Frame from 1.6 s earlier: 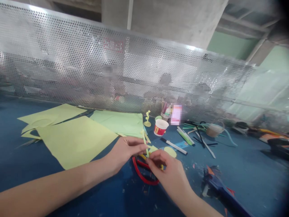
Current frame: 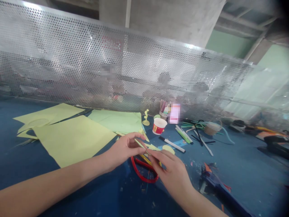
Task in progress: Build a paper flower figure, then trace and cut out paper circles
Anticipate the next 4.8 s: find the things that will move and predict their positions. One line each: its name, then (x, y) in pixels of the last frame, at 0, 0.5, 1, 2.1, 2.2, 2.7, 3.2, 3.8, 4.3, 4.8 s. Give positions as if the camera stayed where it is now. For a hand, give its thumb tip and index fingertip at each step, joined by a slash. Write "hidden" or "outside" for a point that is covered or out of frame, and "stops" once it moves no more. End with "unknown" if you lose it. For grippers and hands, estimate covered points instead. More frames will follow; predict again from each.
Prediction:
rolled green paper stem: (143, 146) (154, 138) (147, 147) (152, 150) (152, 150) (157, 144) (173, 140) (178, 138) (170, 149) (155, 153)
yellow-green paper circle: (168, 149) (168, 149) (168, 149) (168, 149) (168, 149) (168, 149) (168, 149) (170, 150) (151, 155) (144, 180)
left hand: (147, 150)/(146, 141) (135, 131)/(132, 140) (143, 141)/(144, 134) (147, 161)/(147, 158) (146, 161)/(147, 159) (146, 156)/(146, 154) (162, 150)/(163, 148) (170, 154)/(170, 149) (154, 157)/(154, 155) (139, 183)/(147, 183)
right hand: (153, 157)/(145, 151) (155, 147)/(153, 147) (149, 154)/(147, 154) (156, 146)/(151, 143) (155, 146)/(151, 142) (157, 144)/(153, 141) (171, 143)/(171, 143) (176, 141)/(177, 141) (168, 148)/(165, 150) (154, 152)/(151, 151)

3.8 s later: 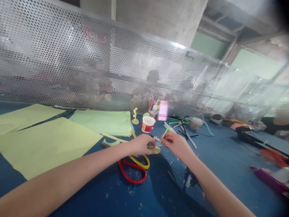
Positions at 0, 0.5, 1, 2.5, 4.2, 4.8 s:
blue hot glue gun: (191, 177) (191, 177) (191, 177) (191, 177) (179, 193) (152, 196)
rolled green paper stem: (163, 137) (152, 150) (138, 156) (130, 181) (124, 176) (124, 175)
yellow-green paper circle: (155, 150) (132, 160) (124, 189) (124, 199) (125, 195) (125, 195)
left hand: (155, 154)/(155, 149) (135, 163)/(136, 160) (118, 194)/(128, 192) (123, 190)/(128, 182) (124, 177)/(125, 178) (125, 175)/(125, 176)
right hand: (161, 140)/(162, 141) (151, 150)/(148, 152) (137, 156)/(135, 154) (129, 187)/(125, 189) (177, 209)/(179, 211) outside

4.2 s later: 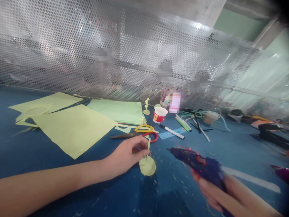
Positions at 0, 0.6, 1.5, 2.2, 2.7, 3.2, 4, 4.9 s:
blue hot glue gun: (203, 166) (178, 166) (174, 164) (173, 163) (174, 164) (196, 162) (196, 166) (199, 163)
rolled green paper stem: (148, 150) (147, 149) (146, 151) (146, 151) (146, 151) (147, 149) (152, 155) (150, 154)
left hand: (148, 151)/(149, 151) (148, 150)/(148, 150) (146, 152)/(147, 152) (146, 152)/(146, 152) (146, 152)/(147, 151) (148, 149)/(148, 150) (152, 157)/(151, 158) (153, 162)/(152, 158)
right hand: (199, 179)/(198, 183) (177, 184)/(180, 191) (171, 174)/(174, 182) (170, 170)/(174, 181) (171, 173)/(175, 182) (189, 169)/(197, 189) (195, 178)/(201, 196) (194, 174)/(194, 187)

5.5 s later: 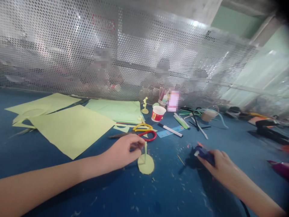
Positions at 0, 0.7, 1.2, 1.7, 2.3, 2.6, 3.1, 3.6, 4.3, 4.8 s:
blue hot glue gun: (204, 157) (195, 156) stops
rolled green paper stem: (146, 153) (146, 151) (145, 152) (144, 151) (144, 152) (145, 152) (146, 156) (146, 152) (142, 169) (150, 138)
yellow-green paper circle: (146, 165) (144, 165) (142, 163) (141, 162) (140, 161) (141, 162) (142, 162) (142, 162) (142, 163) (145, 151)
left hand: (139, 151)/(147, 149) (141, 161)/(143, 160) (134, 164)/(141, 158) (134, 164)/(140, 158) (133, 149)/(138, 148) (138, 160)/(142, 150) (138, 151)/(141, 145) (137, 155)/(141, 152) (138, 156)/(141, 153) (141, 147)/(141, 141)
right hand: (201, 157)/(206, 156) (144, 154)/(143, 154) (142, 154)/(142, 156) (142, 154)/(143, 154) (152, 148)/(148, 151) (149, 153)/(145, 154) (151, 151)/(151, 153) (148, 156)/(147, 156) (148, 156)/(149, 157) (150, 145)/(151, 148)

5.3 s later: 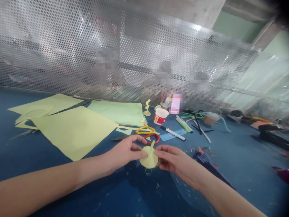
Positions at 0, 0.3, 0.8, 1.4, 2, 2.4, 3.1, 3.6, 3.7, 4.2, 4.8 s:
rolled green paper stem: (151, 148) (159, 145) (175, 113) (165, 124) (168, 124) (169, 124) (166, 117) (152, 135) (152, 136) (152, 141) (151, 141)
yellow-green paper circle: (149, 157) (149, 153) (169, 119) (161, 131) (163, 128) (162, 123) (163, 124) (139, 137) stops
left hand: (148, 153)/(146, 144) (146, 145)/(147, 143) (147, 148)/(145, 151) (138, 158)/(147, 158) (145, 156)/(148, 155) (144, 157)/(148, 156) (144, 142)/(146, 147) (140, 134)/(143, 136) (141, 136)/(144, 137) (142, 139)/(144, 134) (143, 140)/(143, 136)
right hand: (154, 151)/(155, 155) (154, 152)/(153, 156) (171, 122)/(172, 124) (163, 129)/(162, 129) (165, 126)/(170, 132) (167, 124)/(168, 126) (163, 117)/(162, 121) (147, 138)/(145, 137) (148, 138)/(146, 137) (147, 141)/(144, 139) (147, 142)/(144, 140)

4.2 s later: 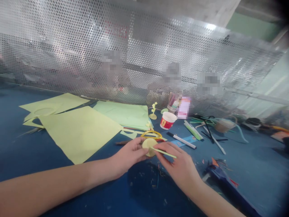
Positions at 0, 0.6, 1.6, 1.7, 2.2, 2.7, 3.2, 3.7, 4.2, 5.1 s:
rolled green paper stem: (163, 153) (163, 153) (162, 151) (162, 150) (163, 150) (165, 144) (164, 143) (163, 144) (167, 140) (162, 122)
yellow-green paper circle: (149, 148) (150, 149) (151, 146) (151, 146) (151, 148) (153, 154) (153, 152) (153, 152) (156, 151) (160, 129)
left hand: (152, 149)/(154, 142) (154, 150)/(153, 145) (150, 144)/(156, 143) (149, 143)/(155, 142) (150, 143)/(155, 146) (152, 144)/(157, 154) (156, 161)/(160, 154) (156, 161)/(160, 155) (155, 149)/(158, 149) (155, 147)/(154, 151)
right hand: (158, 151)/(154, 149) (157, 153)/(154, 150) (160, 152)/(158, 150) (160, 151)/(158, 150) (159, 152)/(158, 149) (162, 147)/(160, 149) (161, 146)/(160, 148) (160, 147)/(160, 149) (166, 141)/(165, 142) (162, 124)/(162, 126)

